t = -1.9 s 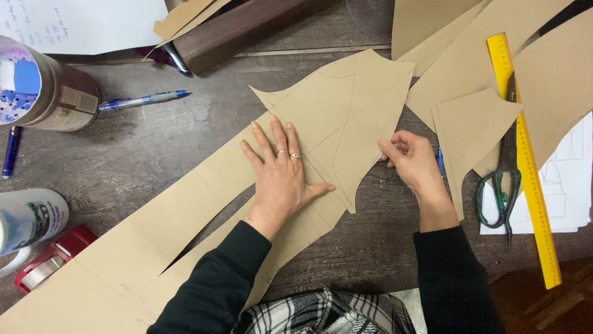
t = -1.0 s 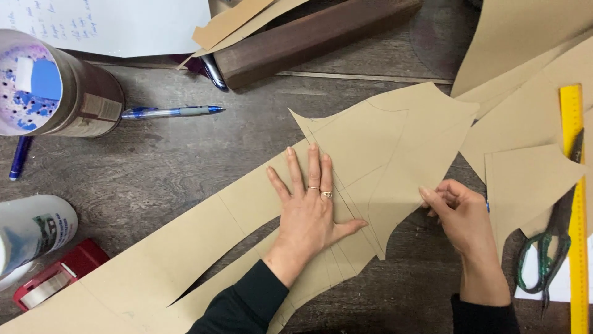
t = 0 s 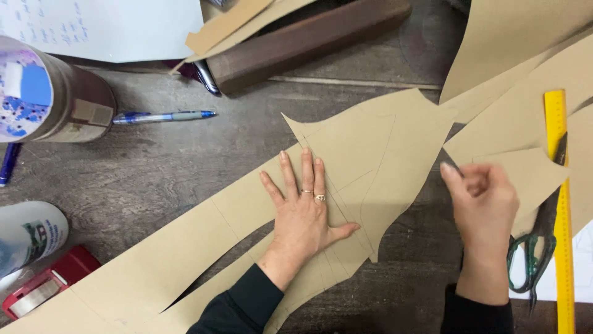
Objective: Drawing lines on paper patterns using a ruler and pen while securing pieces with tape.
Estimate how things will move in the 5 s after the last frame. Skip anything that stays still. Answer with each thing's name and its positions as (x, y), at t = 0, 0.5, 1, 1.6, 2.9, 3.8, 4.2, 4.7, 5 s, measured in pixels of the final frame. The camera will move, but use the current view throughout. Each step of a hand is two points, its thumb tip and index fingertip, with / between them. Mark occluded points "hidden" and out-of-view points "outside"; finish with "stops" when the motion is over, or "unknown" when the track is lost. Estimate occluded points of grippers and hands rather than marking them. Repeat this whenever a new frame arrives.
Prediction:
dark brown wooden bar: (309, 43) (306, 44) (348, 106) (392, 162) stops
red tape dispenser: (50, 284) (50, 284) (50, 284) (50, 284) (50, 284) (50, 284) (50, 284) (61, 267) (58, 270)
left hand: (360, 230)/(319, 158) (360, 228)/(320, 158) (356, 230)/(317, 160) (359, 231)/(318, 158) (357, 229)/(317, 157) (337, 230)/(316, 159) (72, 306)/(68, 287) (20, 304)/(11, 287) (18, 303)/(21, 292)
right hand: (446, 168)/(463, 174) (320, 64)/(304, 22) (349, 137)/(351, 89) (378, 178)/(404, 150) (374, 250)/(374, 235) (325, 205)/(320, 190) (324, 205)/(317, 188) (323, 211)/(315, 193) (323, 211)/(315, 193)

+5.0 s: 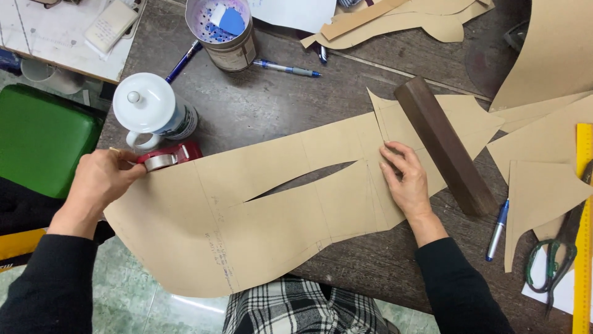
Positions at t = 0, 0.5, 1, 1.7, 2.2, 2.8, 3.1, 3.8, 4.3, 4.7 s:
red tape dispenser: (170, 157) (132, 164) (71, 181) (346, 171) (338, 157) stops
left hand: (140, 168)/(140, 165) (101, 169)/(104, 164) (92, 178)/(91, 160) (348, 144)/(344, 147) (365, 189)/(374, 188) (378, 153)/(383, 137) (372, 147)/(376, 143) (345, 123)/(340, 122) (346, 123)/(344, 114) (379, 156)/(380, 131)
right hand: (383, 163)/(380, 148) (383, 163)/(381, 148) (381, 164)/(381, 148) (382, 164)/(382, 149) (380, 163)/(380, 148) (394, 156)/(391, 145) (385, 161)/(388, 144) stops

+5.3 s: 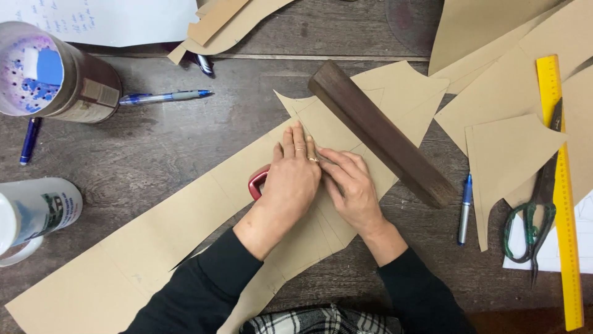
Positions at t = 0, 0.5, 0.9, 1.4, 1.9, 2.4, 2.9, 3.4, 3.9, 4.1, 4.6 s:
left hand: (310, 167)/(309, 140) (346, 208)/(307, 138) (348, 215)/(307, 137) (350, 213)/(309, 136) (351, 208)/(313, 132) (350, 209)/(313, 132) (352, 207)/(313, 131) (351, 200)/(313, 131) (346, 189)/(313, 130) (342, 187)/(314, 132) (342, 186)/(313, 131)
right hand: (322, 173)/(316, 163) (401, 209)/(401, 198) (423, 200)/(423, 196) (420, 105)/(444, 104) (414, 117)/(439, 130) (414, 118)/(436, 130) stops

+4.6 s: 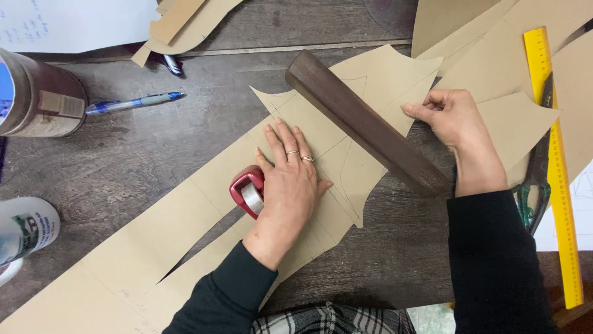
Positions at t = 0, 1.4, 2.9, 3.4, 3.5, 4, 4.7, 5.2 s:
red tape dispenser: (249, 193) (249, 193) (249, 193) (262, 211) (260, 210) (265, 207) (266, 211) (266, 213)
left hand: (331, 182)/(296, 128) (328, 189)/(296, 130) (263, 210)/(269, 170) (245, 214)/(267, 197) (242, 216)/(266, 198) (246, 213)/(273, 193) stops
right hand: (402, 106)/(422, 118) (402, 113)/(412, 111) (314, 211)/(310, 203) (273, 222)/(276, 216) (269, 223)/(274, 216) (315, 263)/(319, 263) (298, 236)/(321, 250) (326, 239)/(348, 251)

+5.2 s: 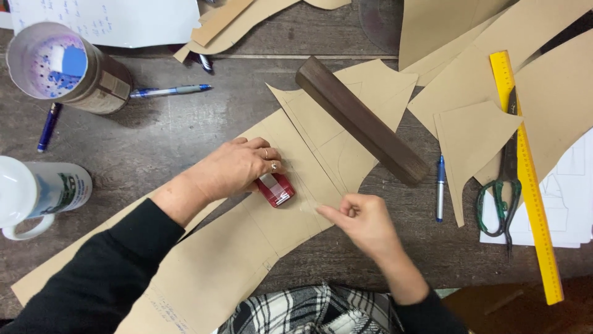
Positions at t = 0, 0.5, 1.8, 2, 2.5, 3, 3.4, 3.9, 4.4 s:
red tape dispenser: (272, 185) (271, 164) stops
strip of clear tape: (308, 205) (347, 184) hidden hidden hidden (335, 154) (314, 123) (309, 114) (318, 132)
left hand: (254, 191)/(281, 172) (305, 188)/(301, 146) (311, 157)/(308, 135) (310, 150)/(309, 134) (312, 106)/(318, 121) (326, 141)/(323, 138) (303, 109)/(298, 110) (299, 89)/(293, 90) (313, 131)/(313, 134)
right hand: (323, 210)/(342, 222) (375, 174)/(351, 195) (355, 106)/(357, 79) (358, 107)/(347, 95) (395, 114)/(356, 149) (368, 134)/(344, 165) (327, 146)/(325, 144) (321, 132)/(318, 124) (316, 136)/(319, 129)

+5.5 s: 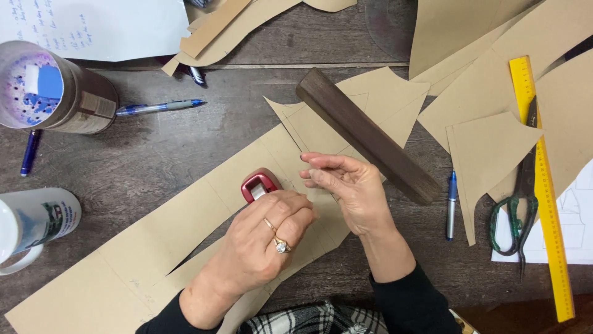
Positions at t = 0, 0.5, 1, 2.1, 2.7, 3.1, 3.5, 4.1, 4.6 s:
strip of clear tape: (311, 190) (306, 184) (301, 188) (292, 178) (306, 144) (305, 145) (303, 145) (297, 142) (295, 141)
left hand: (297, 219)/(312, 213) (296, 193)/(300, 188) (292, 204)/(296, 203) (267, 160)/(265, 162) (292, 124)/(288, 122) (292, 124)/(291, 123) (287, 126)/(287, 125) (282, 131)/(281, 130) (280, 128)/(279, 130)
right hand: (313, 176)/(311, 164) (308, 179)/(303, 167) (327, 160)/(321, 146) (312, 186)/(312, 185) (319, 165)/(321, 167) (316, 164)/(318, 167) (314, 164)/(315, 169) (310, 160)/(314, 166) (308, 159)/(311, 166)

